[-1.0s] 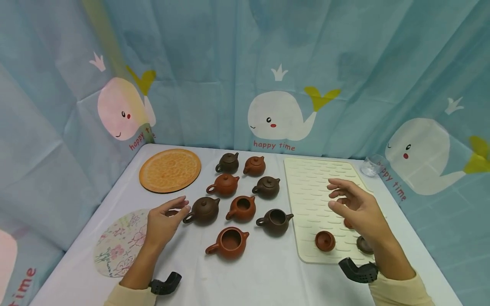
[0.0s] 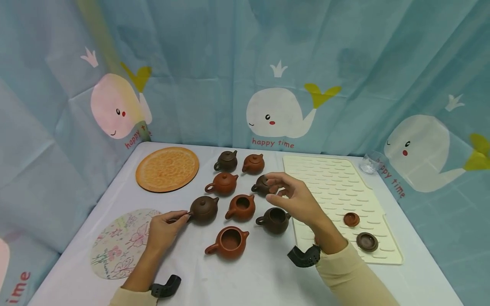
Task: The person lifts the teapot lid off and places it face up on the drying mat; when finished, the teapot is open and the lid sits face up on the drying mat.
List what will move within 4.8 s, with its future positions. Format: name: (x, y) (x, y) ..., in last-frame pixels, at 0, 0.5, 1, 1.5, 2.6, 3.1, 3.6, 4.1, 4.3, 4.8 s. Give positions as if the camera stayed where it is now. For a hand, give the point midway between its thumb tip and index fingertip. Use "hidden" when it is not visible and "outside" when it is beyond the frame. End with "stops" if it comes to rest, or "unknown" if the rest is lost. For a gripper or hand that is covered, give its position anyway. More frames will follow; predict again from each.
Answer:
dark brown teapot lid: (203, 203) (203, 203) (203, 203) (203, 203) (200, 201) (203, 192) (207, 189) (216, 187) (223, 186) (245, 187)
right hand: (262, 188) (231, 186) (206, 191) (195, 200) (196, 200) (204, 193) (203, 185) (211, 187) (217, 187) (238, 188)

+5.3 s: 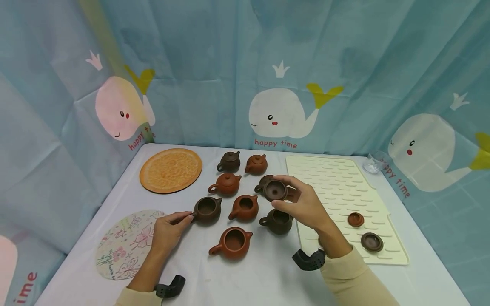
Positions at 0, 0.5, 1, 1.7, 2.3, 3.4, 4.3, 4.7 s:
dark brown teapot lid: (275, 191) (304, 192) (321, 197) (330, 205) (331, 213) (331, 220) stops
left hand: (185, 217) (185, 217) (185, 216) (185, 217) (185, 217) (179, 205) (235, 165) (252, 163)
right hand: (269, 192) (299, 192) (316, 196) (325, 205) (327, 213) (333, 205) (309, 167) (285, 162)

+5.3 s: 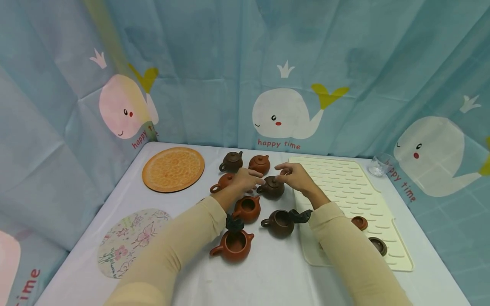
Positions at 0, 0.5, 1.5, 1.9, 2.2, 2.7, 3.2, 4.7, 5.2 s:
small dark brown teapot lid: (273, 181) (272, 181) (275, 177) (279, 171) (285, 171) (298, 169) (314, 171) (355, 197) (358, 205)
right hand: (271, 175) (270, 181) (275, 176) (277, 168) (280, 166) (293, 168) (310, 172) (350, 198) (354, 207)

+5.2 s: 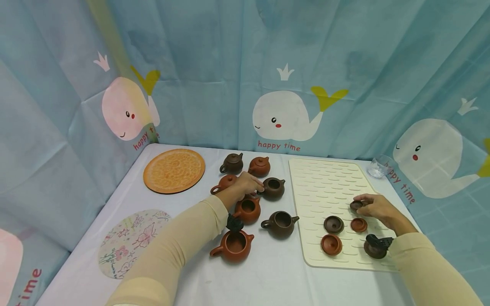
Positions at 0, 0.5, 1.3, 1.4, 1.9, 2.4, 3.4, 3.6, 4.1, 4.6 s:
left hand: (259, 190) (259, 190) (260, 176) (259, 174) (243, 163) (220, 165) (210, 184) stops
right hand: (353, 208) (353, 210) (357, 192) (356, 190) (347, 180) (332, 174) (268, 164) (256, 165) (237, 170) (230, 172)

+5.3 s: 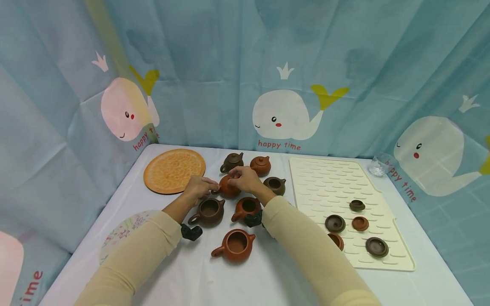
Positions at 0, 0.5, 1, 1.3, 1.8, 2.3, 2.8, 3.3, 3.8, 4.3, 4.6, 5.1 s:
red clay teapot lid: (230, 180) (230, 180) (230, 179) (230, 178) (231, 176) (232, 174) (235, 174) (240, 172) (248, 173) (266, 172) (276, 177) (295, 182)
right hand: (223, 178) (223, 179) (225, 177) (228, 175) (231, 175) (230, 170) (230, 175) (233, 172) (241, 174) (259, 174) (270, 180) (289, 184)

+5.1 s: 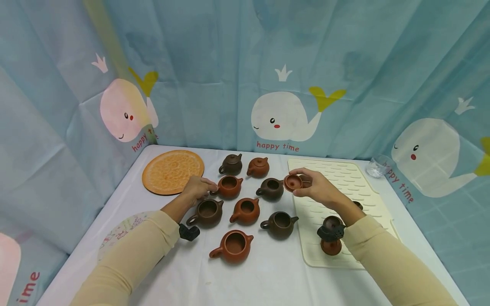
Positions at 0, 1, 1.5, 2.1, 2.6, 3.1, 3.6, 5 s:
red clay teapot lid: (293, 183) (313, 191) (319, 196) (322, 204) (321, 204) (321, 204) (321, 204) hidden
left hand: (211, 189) (211, 189) (211, 189) (211, 189) (211, 189) (212, 181) (222, 157) (247, 164)
right hand: (287, 185) (309, 192) (313, 197) (315, 205) (315, 204) (320, 193) (321, 170) (266, 154)

